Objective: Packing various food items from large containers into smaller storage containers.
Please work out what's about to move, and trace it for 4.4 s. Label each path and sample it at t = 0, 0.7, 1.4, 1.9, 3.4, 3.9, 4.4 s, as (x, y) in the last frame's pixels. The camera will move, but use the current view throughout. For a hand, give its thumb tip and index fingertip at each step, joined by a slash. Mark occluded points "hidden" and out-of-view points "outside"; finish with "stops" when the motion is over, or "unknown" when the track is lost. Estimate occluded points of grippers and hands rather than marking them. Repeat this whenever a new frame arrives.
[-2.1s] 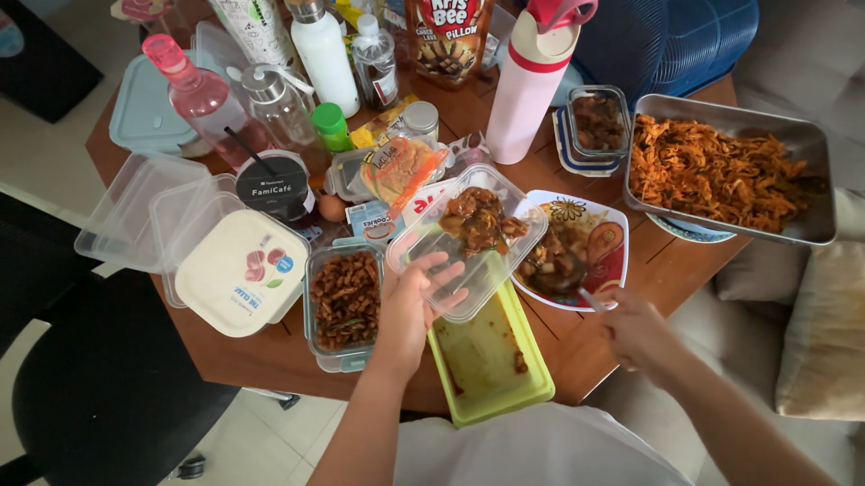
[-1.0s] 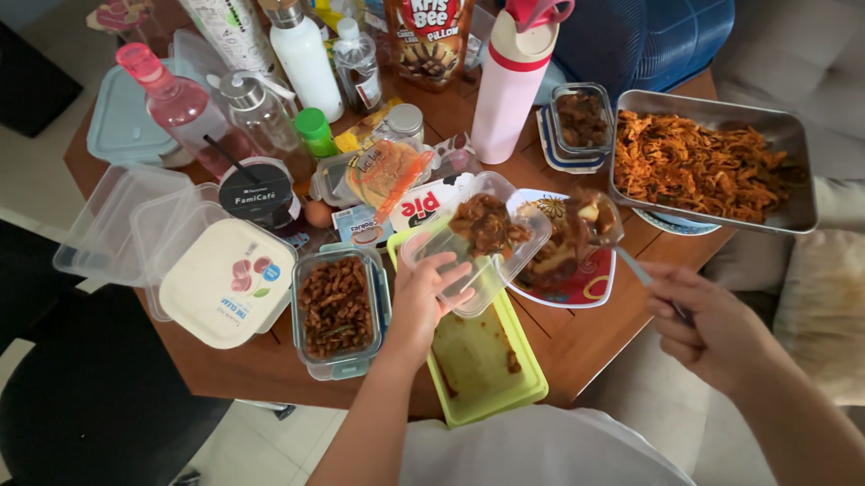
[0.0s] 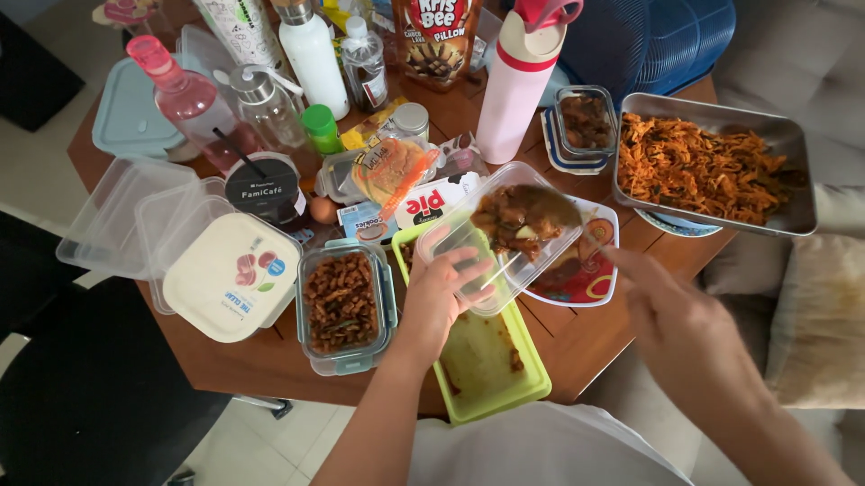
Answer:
clear rectangular plastic container of stew: (499, 238) (488, 239) (462, 247) (464, 245) (458, 243) (466, 242) (487, 239)
metal serving spoon: (584, 235) (609, 225) (563, 250) (590, 256) (557, 263) (605, 245) (565, 235)
left hand: (450, 265)/(447, 229) (444, 263)/(439, 231) (421, 277)/(417, 245) (421, 276)/(416, 242) (415, 273)/(407, 240) (424, 262)/(416, 237) (444, 263)/(438, 233)
right hand: (635, 292)/(619, 248) (639, 274)/(624, 251) (591, 288)/(576, 257) (619, 284)/(607, 262) (585, 275)/(567, 269) (651, 277)/(625, 261) (613, 281)/(595, 247)

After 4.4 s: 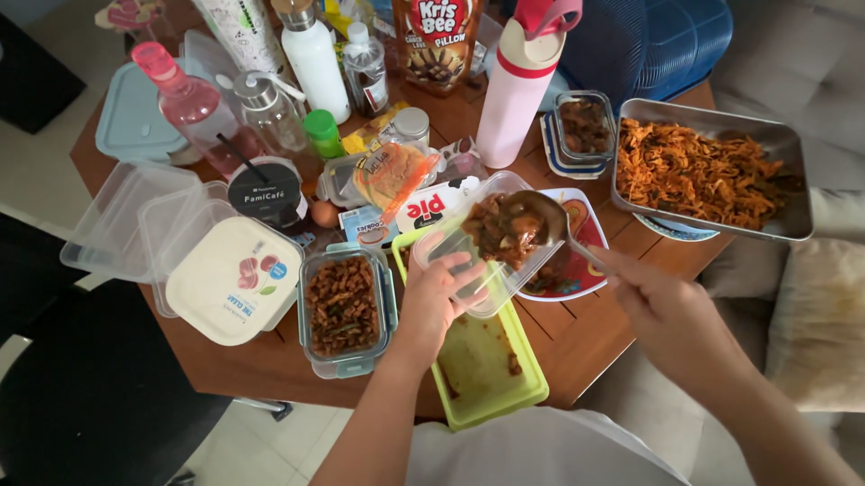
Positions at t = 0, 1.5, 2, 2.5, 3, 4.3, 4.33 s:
clear rectangular plastic container of stew: (489, 243) (408, 269) (353, 286) (390, 271) (411, 248) (440, 233) (441, 233)
metal serving spoon: (568, 239) (422, 285) (373, 314) (509, 258) (554, 240) (565, 277) (564, 277)
left hand: (447, 266)/(440, 237) (353, 297)/(356, 255) (292, 316)/(307, 273) (331, 309)/(342, 259) (367, 294)/(361, 245) (399, 280)/(389, 231) (399, 281)/(390, 231)
right hand: (615, 285)/(597, 251) (476, 380)/(451, 315) (436, 408)/(414, 343) (565, 327)/(538, 293) (591, 262)/(577, 239) (595, 296)/(587, 283) (591, 295)/(582, 283)

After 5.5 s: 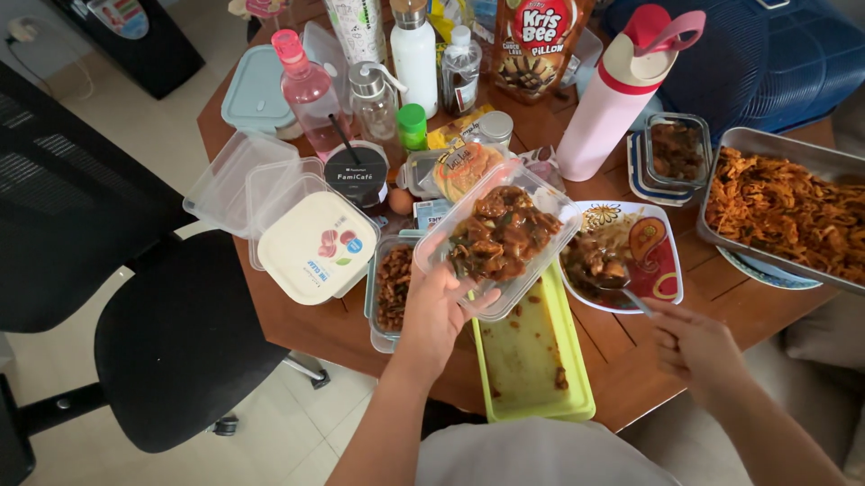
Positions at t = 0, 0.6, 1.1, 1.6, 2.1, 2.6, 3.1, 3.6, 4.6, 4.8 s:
clear rectangular plastic container of stew: (497, 238) (521, 245) (554, 251) (556, 250) (563, 251) (557, 251) (530, 241) (522, 247) (529, 249) (535, 250)
metal serving spoon: (626, 292) (681, 267) (621, 279) (600, 262) (623, 252) (641, 243) (670, 260) (638, 261) (634, 282) (652, 261)
left hand: (452, 275)/(448, 230) (477, 278)/(471, 235) (501, 277)/(503, 227) (498, 279)/(501, 225) (506, 274)/(510, 224) (500, 280)/(505, 227) (478, 276)/(480, 221) (472, 284)/(472, 232) (477, 285)/(478, 231) (482, 286)/(483, 233)
right hand: (659, 318)/(641, 305) (732, 304)/(704, 287) (688, 315)/(660, 289) (682, 329)/(642, 277) (698, 320)/(662, 267) (709, 297)/(689, 255) (694, 284)/(689, 264) (673, 294)/(652, 262) (677, 305)/(652, 280) (691, 287)/(670, 261)

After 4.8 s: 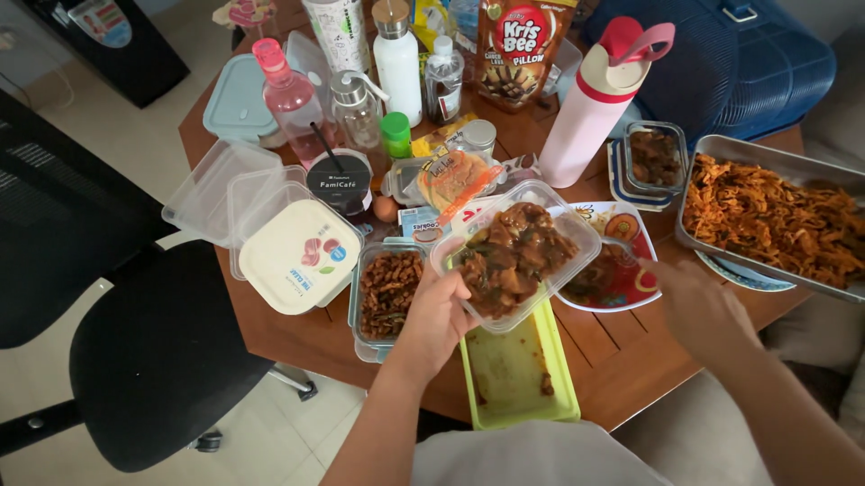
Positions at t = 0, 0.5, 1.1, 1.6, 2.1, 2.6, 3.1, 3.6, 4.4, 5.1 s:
clear rectangular plastic container of stew: (515, 254) (507, 254) (488, 253) (488, 255) (515, 251) (538, 259) (544, 256) (520, 247) (475, 249) (485, 255)
metal serving spoon: (630, 263) (641, 275) (591, 280) (601, 265) (645, 252) (562, 270) (574, 264) (611, 234) (596, 278) (615, 255)
left hand: (463, 290)/(464, 239) (457, 291)/(456, 241) (445, 290)/(443, 238) (445, 293)/(442, 241) (471, 283)/(467, 236) (490, 282)/(492, 238) (493, 282)/(493, 230) (470, 285)/(472, 227) (433, 287)/(432, 235) (440, 294)/(438, 239)
right hand: (667, 288)/(647, 262) (673, 296)/(659, 277) (609, 292)/(598, 282) (624, 280)/(612, 273) (693, 299)/(667, 274) (619, 326)/(597, 281) (654, 330)/(615, 273) (684, 280)/(646, 260) (640, 304)/(622, 276) (650, 282)/(631, 255)

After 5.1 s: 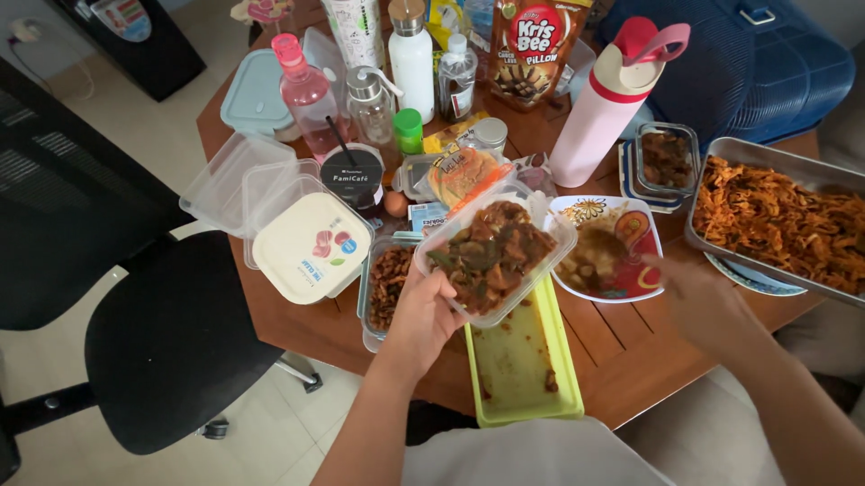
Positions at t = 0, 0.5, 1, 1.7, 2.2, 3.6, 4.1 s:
metal serving spoon: (627, 257) (623, 269) (638, 266) (589, 274) (591, 258) (619, 292) (587, 268)
right hand: (662, 285)/(643, 257) (658, 286)/(634, 262) (674, 290)/(653, 268) (608, 284)/(604, 279) (609, 289)/(605, 266) (643, 319)/(631, 293) (613, 276)/(603, 273)

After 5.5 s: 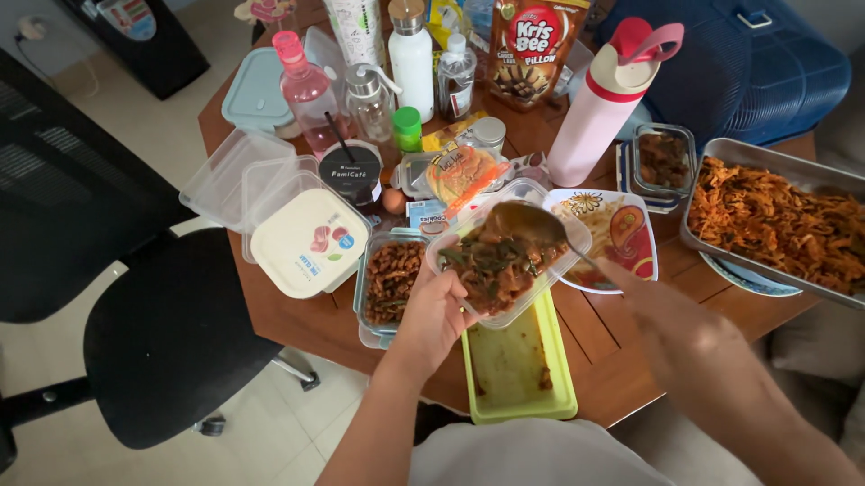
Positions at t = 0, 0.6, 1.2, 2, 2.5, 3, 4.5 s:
clear rectangular plastic container of stew: (508, 254) (460, 268) (301, 269) (72, 250) (113, 205) (182, 165) (222, 129)
metal serving spoon: (568, 246) (613, 270) (562, 274) stops
clear plastic lid: (269, 193) (269, 193) (269, 193) (269, 193) (309, 194) (301, 145) (186, 100)
left hand: (461, 290)/(459, 236) (414, 317)/(410, 258) (249, 331)/(255, 266) (21, 313)/(36, 253) (68, 264)/(74, 208) (141, 216)/(150, 170) (154, 145)/(191, 134)
right hand: (634, 319)/(607, 262) (638, 287)/(627, 281) (567, 281)/(597, 241) (295, 261)/(311, 199) (340, 229)/(339, 196) (341, 166)/(353, 128) (251, 139)/(281, 126)

